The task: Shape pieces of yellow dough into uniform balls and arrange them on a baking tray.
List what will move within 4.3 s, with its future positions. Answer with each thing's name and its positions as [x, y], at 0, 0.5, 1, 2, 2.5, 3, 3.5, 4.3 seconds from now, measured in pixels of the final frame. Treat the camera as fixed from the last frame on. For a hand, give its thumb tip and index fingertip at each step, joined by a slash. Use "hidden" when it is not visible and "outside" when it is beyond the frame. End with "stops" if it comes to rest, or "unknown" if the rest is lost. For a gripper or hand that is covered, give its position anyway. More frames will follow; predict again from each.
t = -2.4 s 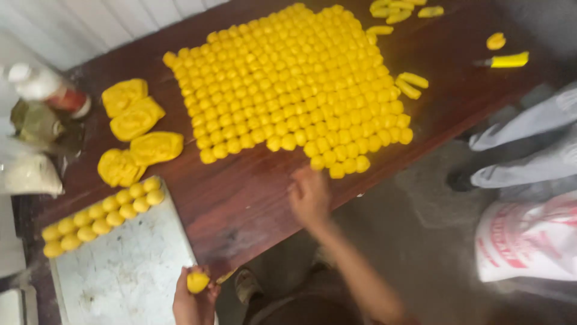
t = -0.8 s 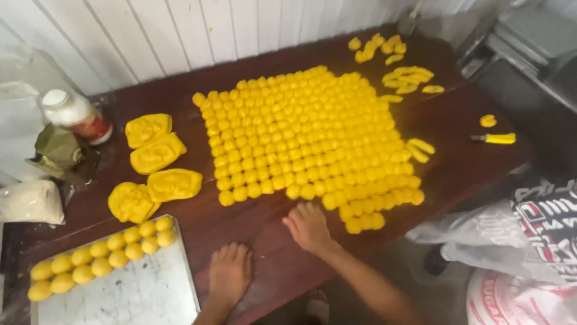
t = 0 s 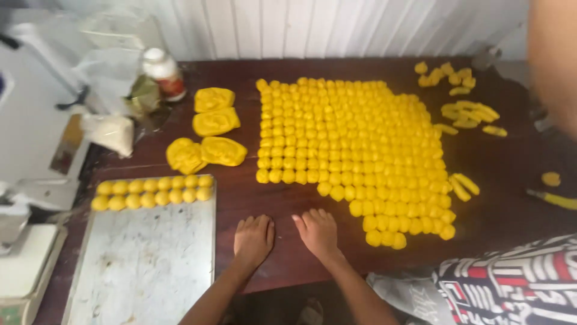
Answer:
left hand: [271, 226]/[268, 226] [277, 223]/[275, 217] [282, 212]/[280, 205] [282, 233]/[279, 215] [276, 214]/[275, 208] [273, 210]/[272, 207] [268, 210]/[266, 207] [182, 243]/[180, 234]
right hand: [295, 217]/[306, 224] [305, 210]/[317, 220] [296, 207]/[304, 212] [302, 205]/[312, 215] [294, 196]/[306, 205] [288, 207]/[298, 209] [288, 211]/[299, 213] [309, 211]/[307, 206]

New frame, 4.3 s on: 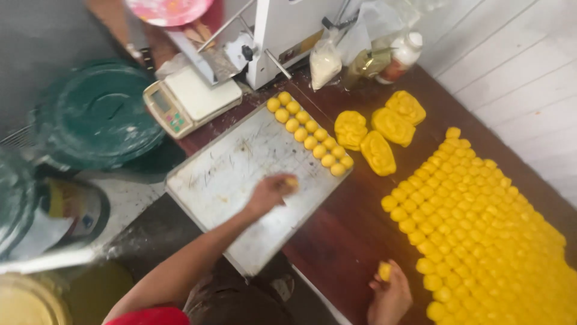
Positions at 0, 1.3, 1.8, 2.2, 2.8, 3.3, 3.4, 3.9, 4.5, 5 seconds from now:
yellow dough ball: [290, 183] [267, 109] [258, 114] stops
yellow dough ball: [385, 271] [267, 124] stops
yellow dough ball: outside outside outside outside outside outside outside outside outside [330, 264]
yellow dough ball: outside outside outside outside outside outside outside outside outside [361, 315]
left hand: [294, 189]/[296, 180] [264, 115]/[266, 101] [298, 173]/[304, 161] [412, 306]/[414, 285] [336, 268]/[332, 284] [288, 309]/[300, 310] [262, 316]/[272, 303] [252, 323]/[276, 321] outside [346, 269]/[336, 273]
right hand: [394, 270]/[392, 263] [282, 178]/[305, 165] [379, 297]/[386, 297] [381, 299]/[386, 297] [370, 306]/[386, 306] [376, 302]/[397, 305] [384, 303]/[405, 304] [400, 318]/[409, 315] outside [373, 317]/[375, 316]

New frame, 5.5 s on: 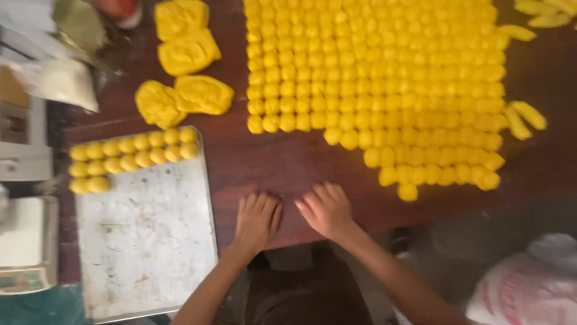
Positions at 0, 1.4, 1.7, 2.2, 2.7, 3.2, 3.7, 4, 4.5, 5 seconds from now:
left hand: [279, 194]/[276, 187] [274, 185]/[272, 183] [274, 178]/[273, 167] [271, 180]/[271, 171] [272, 175]/[271, 170] [257, 182]/[257, 177] [268, 178]/[266, 171] [281, 164]/[278, 164] [267, 187]/[260, 173] [192, 210]/[195, 195]
right hand: [302, 196]/[310, 196] [294, 177]/[307, 180] [294, 164]/[307, 169] [300, 168]/[309, 171] [301, 161]/[311, 165] [297, 176]/[309, 178] [306, 175]/[318, 175] [292, 172]/[304, 174] [319, 183]/[313, 168] [318, 184]/[319, 167]

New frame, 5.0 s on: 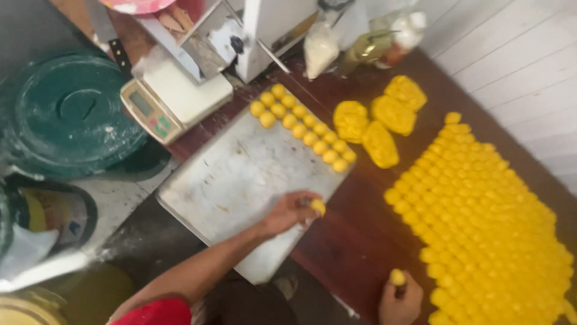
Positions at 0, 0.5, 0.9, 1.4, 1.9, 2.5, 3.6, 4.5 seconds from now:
yellow dough ball: [317, 208] [279, 122] [278, 127] stops
yellow dough ball: [398, 277] [292, 146] [287, 135] [287, 140] stops
yellow dough ball: [435, 319] [435, 319] [435, 319] [435, 319] [437, 324] [300, 238] hidden hidden
left hand: [316, 211]/[320, 202] [277, 129]/[283, 115] [277, 135]/[281, 121] [307, 154]/[319, 131] outside [313, 236]/[319, 239] [388, 259]/[387, 255] [373, 269]/[373, 262]
right hand: [388, 277]/[402, 269] [285, 147]/[298, 137] [279, 136]/[291, 129] [387, 291]/[392, 289] [394, 312]/[399, 316] outside [398, 268]/[401, 277] [390, 280]/[393, 294]

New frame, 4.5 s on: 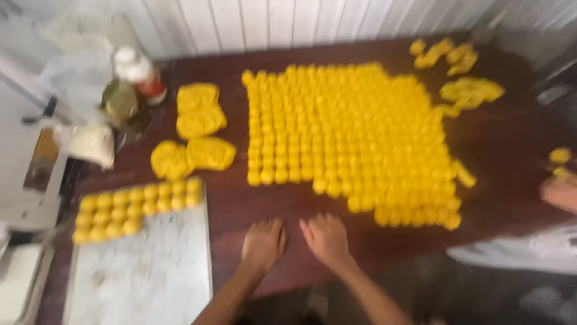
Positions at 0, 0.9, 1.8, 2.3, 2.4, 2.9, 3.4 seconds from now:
left hand: [284, 231]/[280, 227] [265, 225]/[264, 216] [284, 205]/[283, 200] [280, 206]/[277, 204] [271, 211]/[269, 210] [280, 197]/[278, 194] [266, 226]/[268, 207]
right hand: [302, 225]/[314, 231] [307, 216]/[319, 219] [298, 196]/[311, 202] [290, 193]/[301, 199] [294, 201]/[304, 206] [292, 201]/[302, 205] [315, 224]/[309, 208]

